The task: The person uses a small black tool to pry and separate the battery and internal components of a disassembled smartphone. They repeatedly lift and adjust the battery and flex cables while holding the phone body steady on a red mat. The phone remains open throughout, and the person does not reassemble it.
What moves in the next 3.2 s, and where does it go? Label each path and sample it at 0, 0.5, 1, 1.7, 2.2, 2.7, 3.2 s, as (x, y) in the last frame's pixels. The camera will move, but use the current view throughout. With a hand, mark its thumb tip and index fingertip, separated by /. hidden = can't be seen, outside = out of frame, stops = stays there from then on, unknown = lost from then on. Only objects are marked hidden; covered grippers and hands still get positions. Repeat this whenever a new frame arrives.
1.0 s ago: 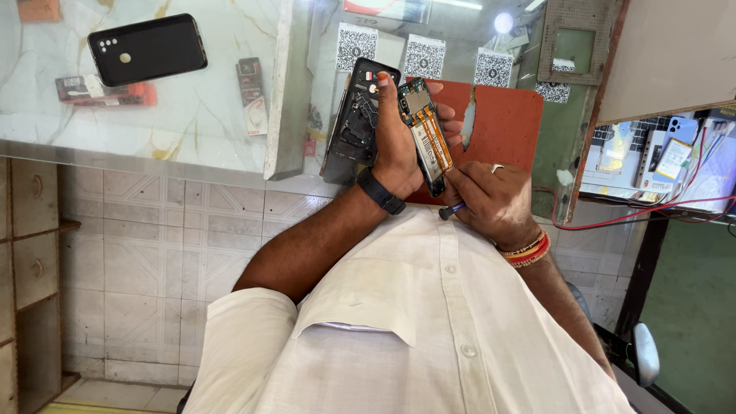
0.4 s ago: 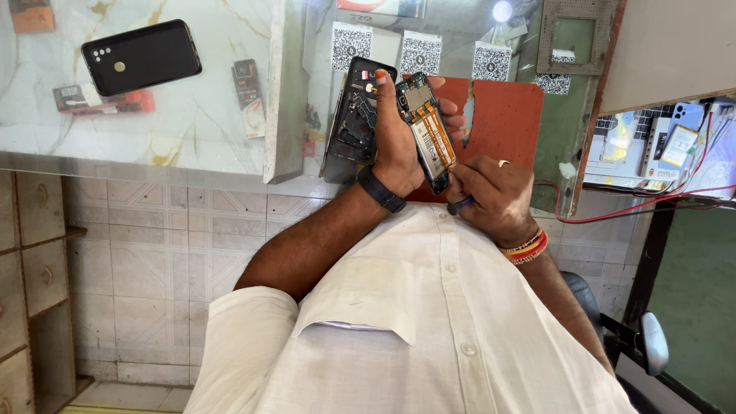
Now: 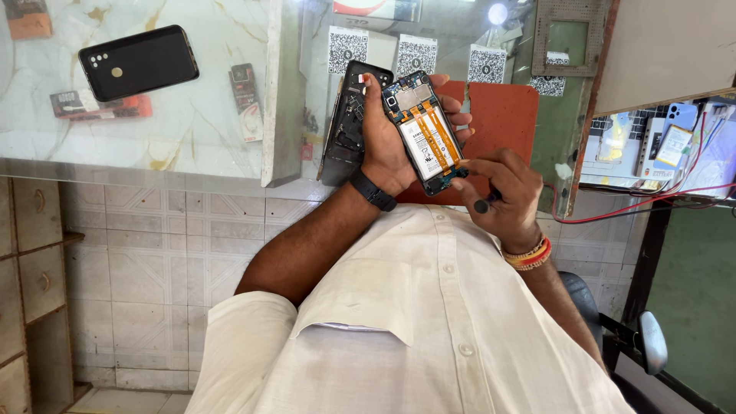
opened smartphone with exposed battery and orange flex cables: (424, 133) (428, 139) (422, 131) (432, 120) (426, 122) (437, 152) (440, 134)
small black pry tool: (485, 202) (474, 188) (485, 172) (493, 152) (471, 168) (485, 173) (491, 160)
left hand: (356, 79)/(441, 78) (369, 81)/(448, 88) (354, 82)/(438, 66) (411, 131)/(453, 64) (379, 72)/(432, 71) (438, 151)/(470, 120) (451, 129)/(461, 108)
right hand: (455, 178)/(466, 162) (442, 178)/(457, 154) (449, 170)/(465, 161) (451, 159)/(455, 146) (449, 162)/(459, 157) (476, 151)/(484, 146) (473, 141)/(481, 126)

